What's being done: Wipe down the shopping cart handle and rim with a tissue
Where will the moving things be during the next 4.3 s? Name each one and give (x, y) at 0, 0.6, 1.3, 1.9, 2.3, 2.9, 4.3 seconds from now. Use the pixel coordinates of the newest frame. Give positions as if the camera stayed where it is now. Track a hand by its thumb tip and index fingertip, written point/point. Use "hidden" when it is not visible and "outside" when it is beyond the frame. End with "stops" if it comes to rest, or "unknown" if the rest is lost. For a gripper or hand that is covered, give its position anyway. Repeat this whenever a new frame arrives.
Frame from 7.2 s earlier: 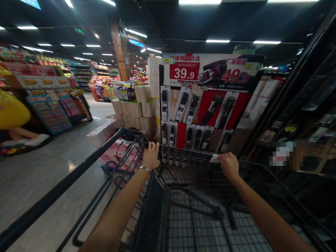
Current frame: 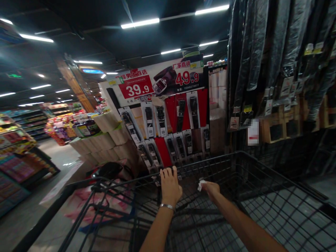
crumpled white tissue: (201, 185) (195, 175) (197, 174) (199, 173) (207, 178) (209, 179) (212, 179)
left hand: (179, 185)/(174, 168) (179, 184)/(174, 167) (190, 183)/(186, 163) stops
right hand: (201, 185)/(203, 184) (196, 175)/(197, 173) unknown

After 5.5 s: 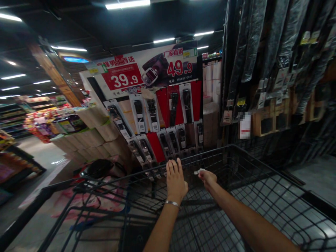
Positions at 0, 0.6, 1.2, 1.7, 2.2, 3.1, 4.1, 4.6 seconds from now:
crumpled white tissue: (198, 172) (199, 168) (206, 171) (202, 162) (206, 170) (207, 157) (176, 197) (136, 249)
left hand: (184, 180)/(178, 159) (183, 180)/(179, 159) (184, 180)/(179, 159) (183, 180)/(178, 158) (183, 180)/(178, 159) (182, 182)/(178, 159) outside/(82, 223) unknown
right hand: (198, 171)/(201, 170) (201, 169)/(203, 167) (205, 171)/(207, 171) (201, 162)/(204, 162) (205, 171)/(208, 171) (204, 157)/(208, 155) (177, 202)/(179, 198) outside/(138, 249)

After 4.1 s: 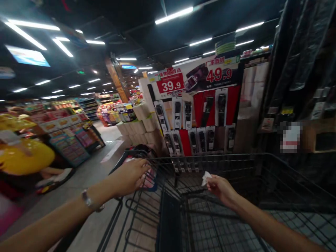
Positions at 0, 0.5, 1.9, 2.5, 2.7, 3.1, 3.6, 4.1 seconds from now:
crumpled white tissue: (206, 178) (178, 197) (145, 191) (140, 211) (139, 210) (133, 233) outside (144, 200)
right hand: (206, 182)/(208, 180) (179, 200)/(179, 198) (147, 194)/(144, 194) (143, 208)/(144, 207) (142, 212)/(139, 203) (139, 237)/(133, 241) outside/(125, 251) (148, 200)/(148, 203)

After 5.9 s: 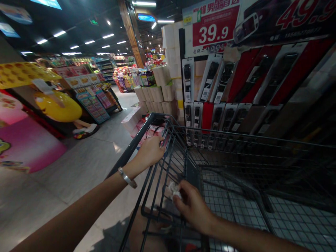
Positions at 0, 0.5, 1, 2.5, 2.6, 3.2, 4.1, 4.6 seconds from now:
crumpled white tissue: (175, 190) (174, 198) (183, 203) (158, 224) (159, 228) (174, 234) (178, 173) hidden
right hand: (177, 196)/(177, 196) (182, 207)/(174, 204) (195, 211)/(187, 208) (170, 235)/(157, 223) (160, 241)/(151, 230) (181, 246)/(178, 241) (181, 182)/(174, 175) unknown

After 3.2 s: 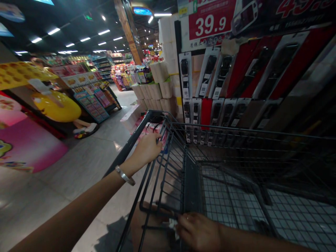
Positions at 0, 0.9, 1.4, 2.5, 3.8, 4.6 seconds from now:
crumpled white tissue: (173, 227) (176, 169) hidden (193, 167) (185, 152) (182, 141)
right hand: (180, 238)/(177, 233) (179, 177)/(172, 171) unknown

